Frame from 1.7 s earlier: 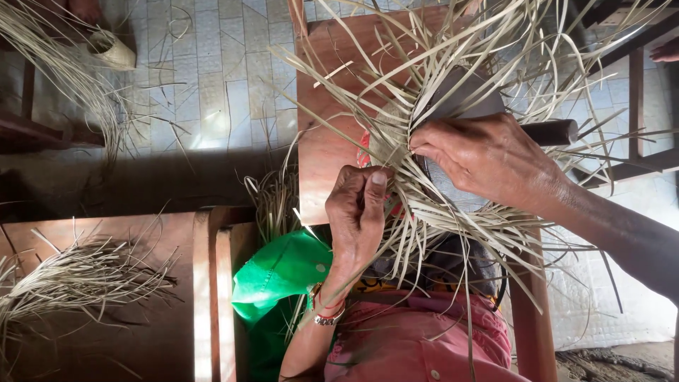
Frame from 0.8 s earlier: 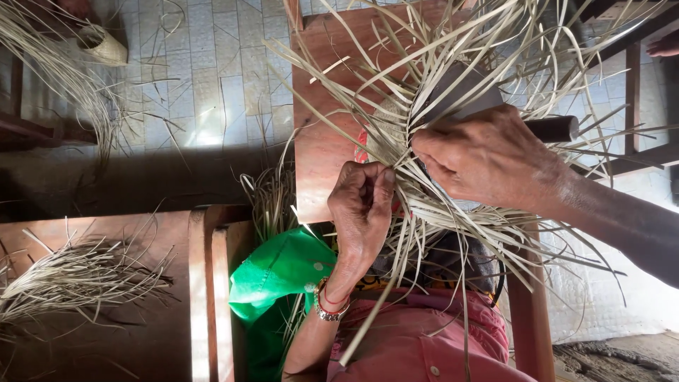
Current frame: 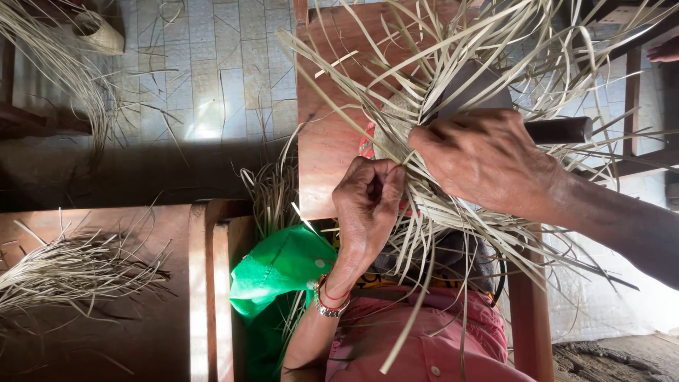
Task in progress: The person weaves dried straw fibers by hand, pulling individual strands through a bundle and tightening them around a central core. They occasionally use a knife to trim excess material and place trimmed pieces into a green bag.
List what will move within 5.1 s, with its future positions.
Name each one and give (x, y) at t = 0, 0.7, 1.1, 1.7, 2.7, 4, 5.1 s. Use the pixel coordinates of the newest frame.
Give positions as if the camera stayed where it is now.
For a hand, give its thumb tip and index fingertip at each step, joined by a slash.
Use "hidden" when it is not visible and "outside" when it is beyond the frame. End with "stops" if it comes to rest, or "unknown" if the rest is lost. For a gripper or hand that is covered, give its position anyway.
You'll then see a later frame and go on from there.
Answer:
left hand: (396, 173)/(399, 177) (394, 173)/(391, 181) (392, 173)/(390, 181) (393, 170)/(401, 172) (399, 170)/(387, 176) (396, 158)/(393, 168) (401, 150)/(402, 156)
right hand: (441, 147)/(435, 145) (430, 182)/(393, 162) (441, 191)/(410, 174) (413, 167)/(408, 166) (393, 154)/(394, 138) (416, 152)/(404, 148) (431, 142)/(414, 152)

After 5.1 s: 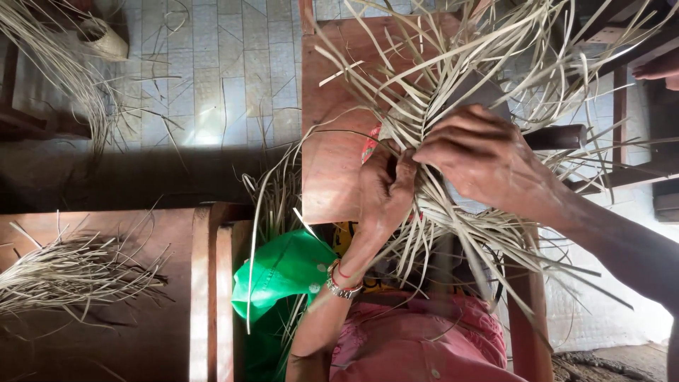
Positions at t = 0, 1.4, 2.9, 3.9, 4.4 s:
left hand: (406, 153)/(406, 158) (419, 149)/(398, 165) (405, 162)/(393, 181) (404, 158)/(413, 157) (404, 159)/(410, 171)
right hand: (435, 145)/(419, 154) (432, 149)/(434, 137) (458, 168)/(441, 136) (412, 160)/(414, 160) (414, 152)/(416, 147)

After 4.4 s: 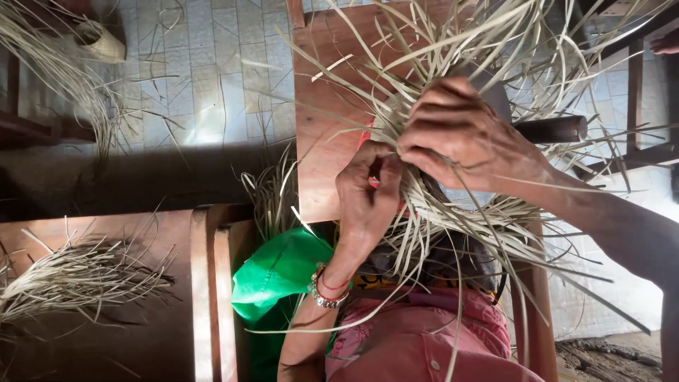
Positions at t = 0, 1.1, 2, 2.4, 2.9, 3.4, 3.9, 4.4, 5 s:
partly woven straw piece with loose strands: (405, 140) (407, 136) (407, 138) (410, 137) (410, 140) (408, 137) (416, 135) stops
left hand: (392, 162)/(398, 174) (401, 146)/(393, 162) (405, 152)/(400, 153) (405, 147)/(405, 129) (408, 147)/(414, 134) (401, 141)/(401, 153) (408, 145)/(398, 139) (403, 150)/(407, 151) (405, 144)/(410, 130)
right hand: (401, 153)/(404, 148) (419, 146)/(420, 145) (396, 139)/(419, 136) (405, 141)/(414, 125) (410, 138)/(414, 129) (429, 168)/(433, 155) (436, 94)/(437, 102) (508, 169)/(479, 54) (460, 183)/(453, 184)

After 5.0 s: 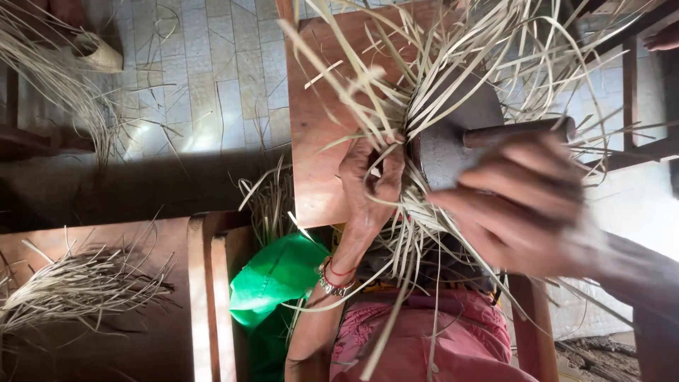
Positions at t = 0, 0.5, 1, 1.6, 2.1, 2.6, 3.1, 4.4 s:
left hand: (393, 150)/(397, 137) (391, 143)/(391, 150) (390, 145)/(390, 139) (391, 134)/(391, 146) (395, 153)/(388, 146) (379, 164)/(374, 180) (380, 166)/(369, 183) (383, 159)/(390, 164)
right hand: (444, 190)/(437, 191) (416, 250)/(416, 240) (402, 160)/(406, 157) (357, 283)/(346, 278) (389, 303)/(381, 275) (430, 176)/(412, 165) (414, 157)/(399, 145) (387, 159)/(390, 159)

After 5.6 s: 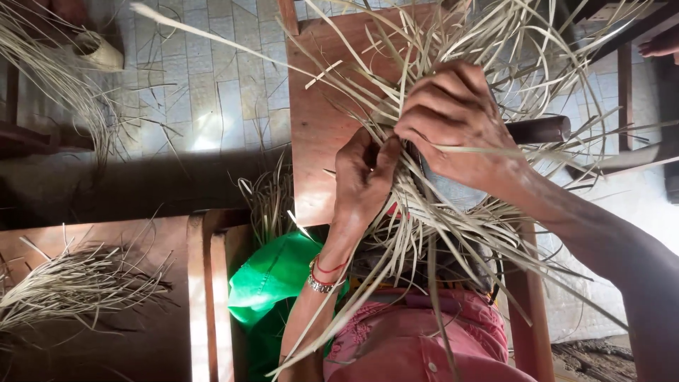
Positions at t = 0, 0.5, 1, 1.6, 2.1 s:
left hand: (394, 141)/(385, 154) (393, 143)/(394, 149) (398, 139)/(394, 142) (401, 132)/(399, 137) (398, 142)/(391, 135)
right hand: (393, 122)/(398, 125) (392, 115)/(402, 107) (441, 99)/(431, 112) (394, 269)/(411, 255) (406, 123)/(401, 114)

